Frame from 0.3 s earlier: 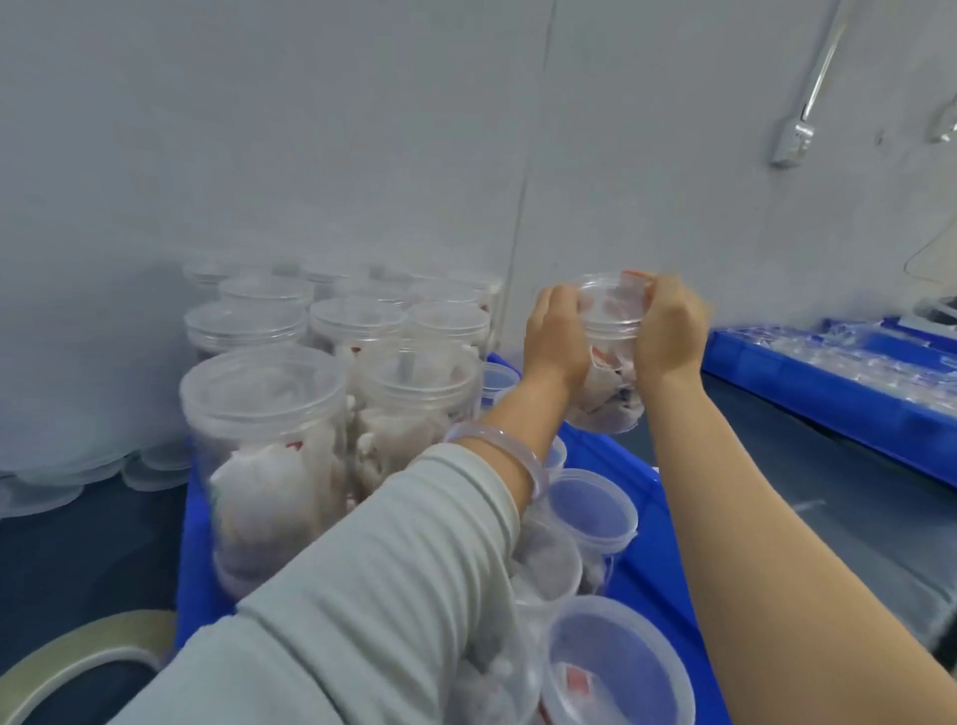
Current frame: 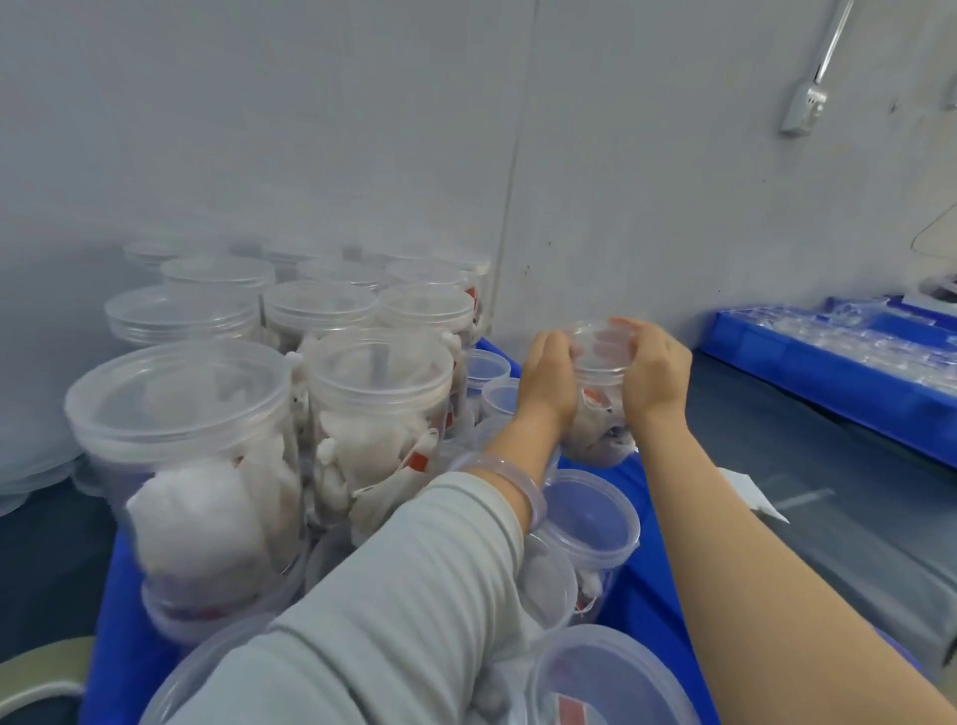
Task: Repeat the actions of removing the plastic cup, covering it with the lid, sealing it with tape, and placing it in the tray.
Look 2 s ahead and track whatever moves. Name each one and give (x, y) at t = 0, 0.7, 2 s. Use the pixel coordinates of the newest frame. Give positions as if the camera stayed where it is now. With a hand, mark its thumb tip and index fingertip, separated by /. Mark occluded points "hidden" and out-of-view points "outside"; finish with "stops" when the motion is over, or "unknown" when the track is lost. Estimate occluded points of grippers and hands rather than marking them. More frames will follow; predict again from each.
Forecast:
clear lidded plastic jar of tea bags: (600, 396) (613, 452) (586, 533)
left hand: (567, 340)/(588, 350) (581, 381)/(590, 401) (538, 454)/(527, 397)
right hand: (631, 331)/(603, 324) (659, 389)/(624, 383) (567, 465)/(526, 434)

